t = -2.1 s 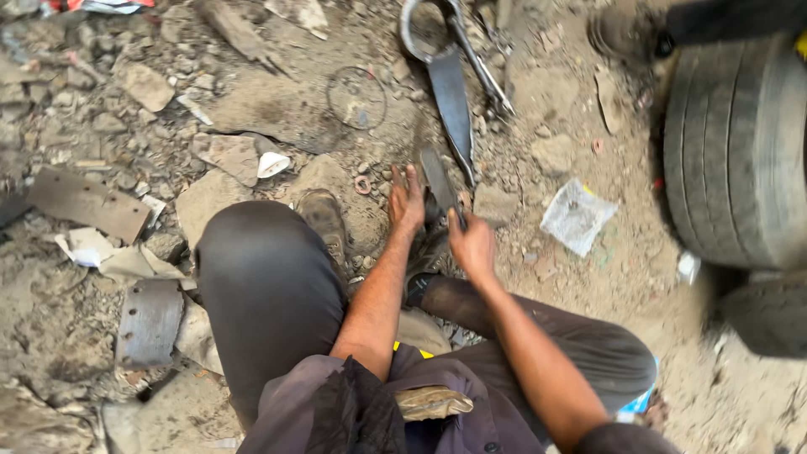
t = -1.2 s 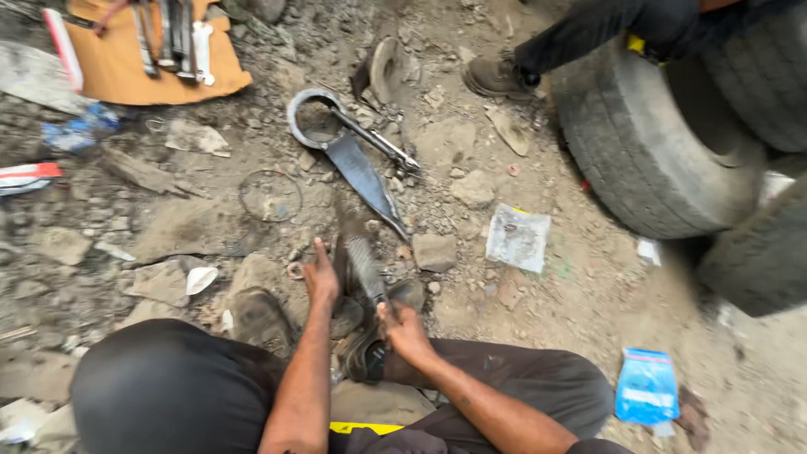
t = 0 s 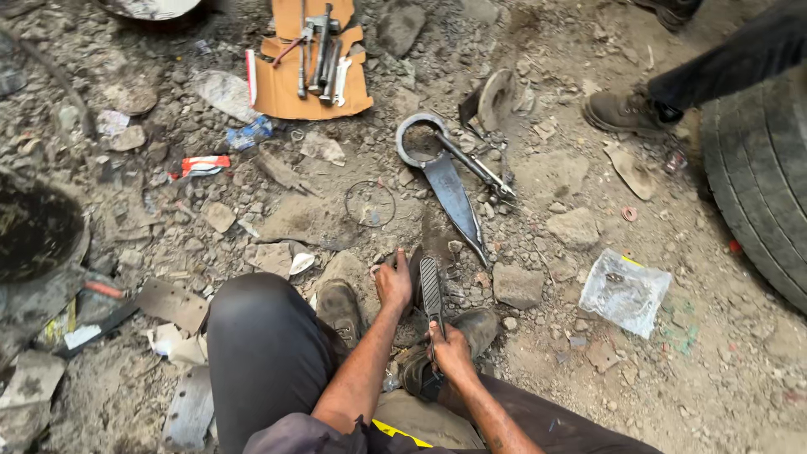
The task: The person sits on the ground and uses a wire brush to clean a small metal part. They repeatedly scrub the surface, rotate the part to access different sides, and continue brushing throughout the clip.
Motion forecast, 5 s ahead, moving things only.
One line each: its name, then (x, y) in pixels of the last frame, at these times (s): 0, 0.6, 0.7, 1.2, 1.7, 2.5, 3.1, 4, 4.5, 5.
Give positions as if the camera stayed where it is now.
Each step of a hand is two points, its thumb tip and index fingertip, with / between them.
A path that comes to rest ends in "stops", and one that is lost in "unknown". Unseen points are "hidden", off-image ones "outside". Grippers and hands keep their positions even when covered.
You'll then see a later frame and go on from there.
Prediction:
black wire brush: (432, 296) (436, 285) (437, 285) (436, 286) (433, 286) (429, 280) (425, 278) stops
dark round flanged metal hub: (417, 288) (417, 277) (417, 276) (415, 278) (411, 277) (403, 272) stops
left hand: (401, 251)/(395, 258) (407, 243)/(396, 251) (406, 244)/(396, 252) (403, 242)/(393, 251) (400, 241)/(390, 251) (390, 236)/(380, 246) (389, 237)/(375, 247) stops
right hand: (434, 324)/(428, 339) (432, 312)/(428, 328) (434, 312)/(429, 327) (433, 313)/(426, 326) (432, 314)/(425, 327) (428, 310)/(426, 317) (424, 312)/(427, 313) (425, 309)/(422, 314) (424, 312)/(418, 318) (423, 311)/(428, 311)

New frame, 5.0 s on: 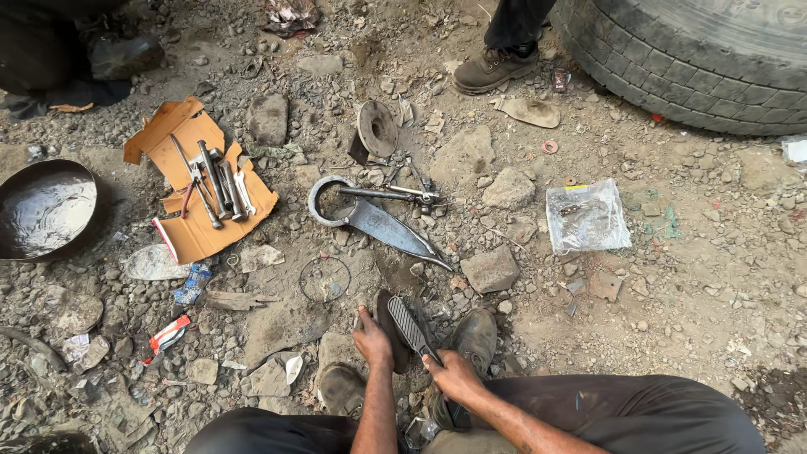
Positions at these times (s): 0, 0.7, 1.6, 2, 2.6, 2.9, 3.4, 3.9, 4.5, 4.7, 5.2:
left hand: (359, 312)/(363, 322) (361, 314)/(363, 324) (359, 311)/(360, 324) (357, 311)/(357, 325) (361, 311)/(363, 323) (367, 304)/(369, 314) (368, 305)/(369, 314) (369, 302)/(373, 310) (373, 298)/(381, 312) (373, 303)/(384, 313) (374, 305)/(376, 313)
right hand: (426, 360)/(436, 354) (426, 360)/(432, 357) (425, 360)/(433, 359) (425, 359)/(438, 352) (426, 362)/(432, 357) (426, 359)/(427, 361) (426, 358)/(431, 360) stops

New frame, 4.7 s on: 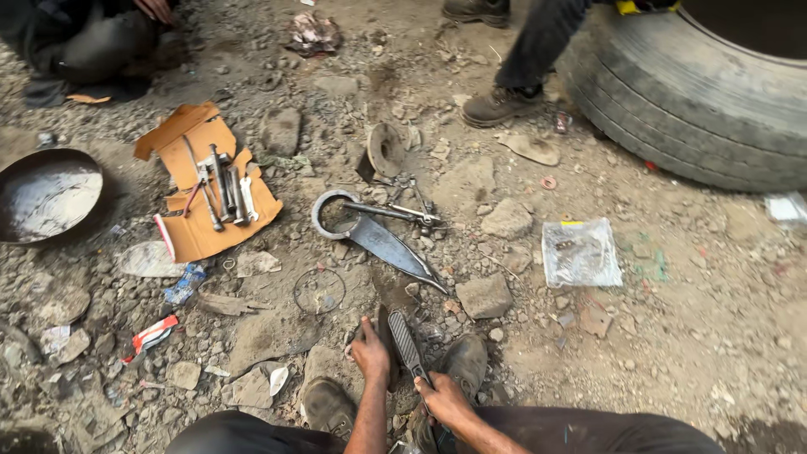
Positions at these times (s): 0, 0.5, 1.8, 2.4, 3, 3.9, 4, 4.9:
black wire brush: (409, 348) (411, 348) (440, 358) (416, 340) (430, 375) (432, 350) (429, 345) (433, 343)
dark round flanged metal hub: (392, 347) (393, 348) (418, 371) (420, 357) (426, 367) (429, 370) (431, 367) (430, 356)
left hand: (365, 320)/(374, 332) (366, 322)/(366, 331) (378, 341)/(384, 364) (390, 336)/(391, 345) (394, 336)/(401, 345) (399, 340)/(410, 351) (401, 341)/(408, 350) (400, 330)/(410, 350)
right hand: (416, 379)/(417, 392) (419, 380)/(420, 389) (446, 400)/(456, 360) (413, 356)/(414, 336) (437, 406)/(438, 382) (440, 375)/(438, 356) (437, 364)/(433, 347) (440, 354)/(437, 337)

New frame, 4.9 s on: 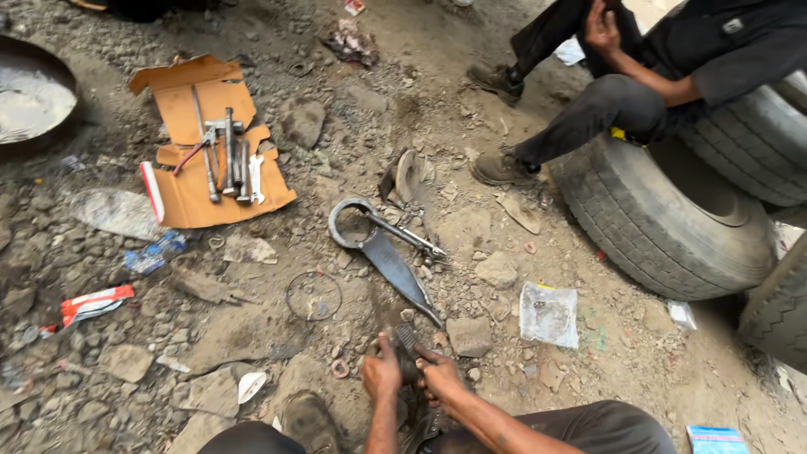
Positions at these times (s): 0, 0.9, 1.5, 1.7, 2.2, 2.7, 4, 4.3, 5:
black wire brush: (414, 351) (432, 351) (428, 356) (429, 355) (428, 358) (427, 359) (425, 360) (424, 361) (417, 359)
dark round flanged metal hub: (403, 363) (382, 361) (376, 367) (376, 365) (371, 367) (369, 369) (369, 369) (367, 369) (362, 365)
left hand: (384, 332)/(380, 355) (363, 324)/(345, 346) (360, 333)/(346, 341) (360, 333)/(346, 340) (355, 332)/(339, 342) (352, 336)/(329, 345) (348, 337)/(332, 346) (346, 336)/(329, 347) (342, 330)/(317, 340)
right hand: (420, 361)/(417, 346) (432, 369)/(431, 350) (433, 380)/(431, 358) (434, 379)/(432, 357) (429, 379)/(427, 358) (433, 383)/(430, 361) (431, 385)/(426, 362) (430, 384)/(425, 362) (417, 382)/(426, 360)

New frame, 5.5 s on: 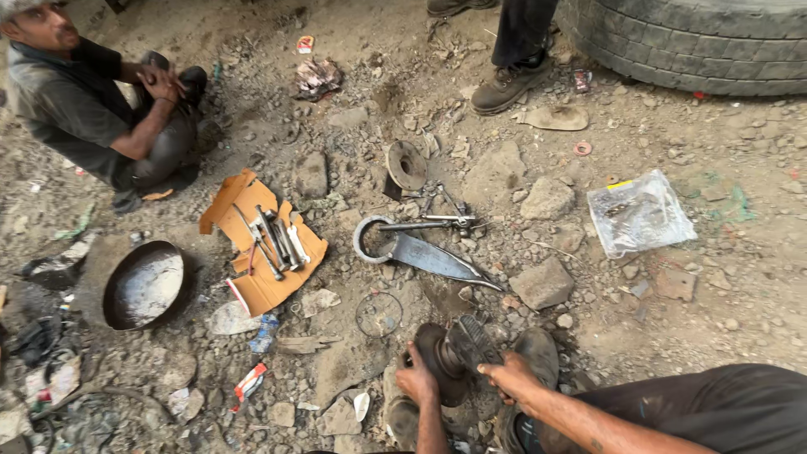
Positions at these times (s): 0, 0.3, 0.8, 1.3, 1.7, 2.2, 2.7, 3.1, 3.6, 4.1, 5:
black wire brush: (478, 344) (477, 349) (479, 348) (481, 351) (478, 350) (477, 345) (466, 329) (474, 343) (478, 349) (476, 352) (478, 311)
dark round flanged metal hub: (444, 361) (445, 364) (447, 363) (448, 363) (447, 360) (448, 358) (447, 357) (446, 358) (450, 363) (448, 368) (461, 365)
left hand: (411, 342)/(402, 355) (411, 345)/(403, 358) (412, 347)/(405, 359) (415, 347)/(409, 361) (415, 344)/(407, 355) (413, 342)/(404, 355) (415, 336)/(410, 350) (410, 338)/(412, 359) (418, 346)/(412, 360) (412, 349)/(407, 361) (422, 349)/(419, 364)
right hand: (483, 369)/(506, 355) (481, 367)/(491, 379) (485, 367)/(491, 377) (485, 369)/(496, 369) (480, 379)/(490, 382) (480, 376)/(487, 377) (468, 366)/(483, 350) (478, 372)/(489, 373) (483, 382)/(496, 380) (480, 381)/(491, 381) (495, 347)/(492, 351)

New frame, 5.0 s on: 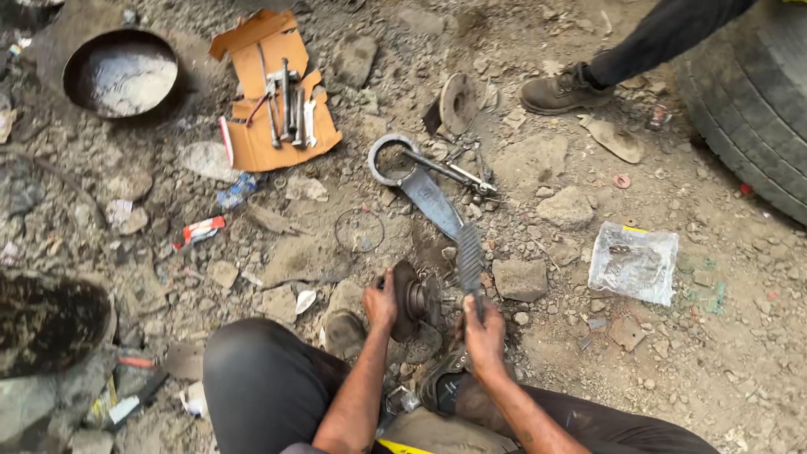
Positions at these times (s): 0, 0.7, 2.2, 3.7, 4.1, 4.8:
black wire brush: (470, 265) (439, 293) (426, 310) (456, 285) stops
left hand: (390, 270)/(375, 281) (391, 269)/(384, 277) (399, 265)/(390, 278) (400, 262)/(410, 272) (398, 264)/(397, 269) (397, 265)/(399, 270)
right hand: (470, 303)/(463, 305) (447, 314)/(439, 328) (433, 332)/(428, 345) (459, 311)/(450, 317) stops

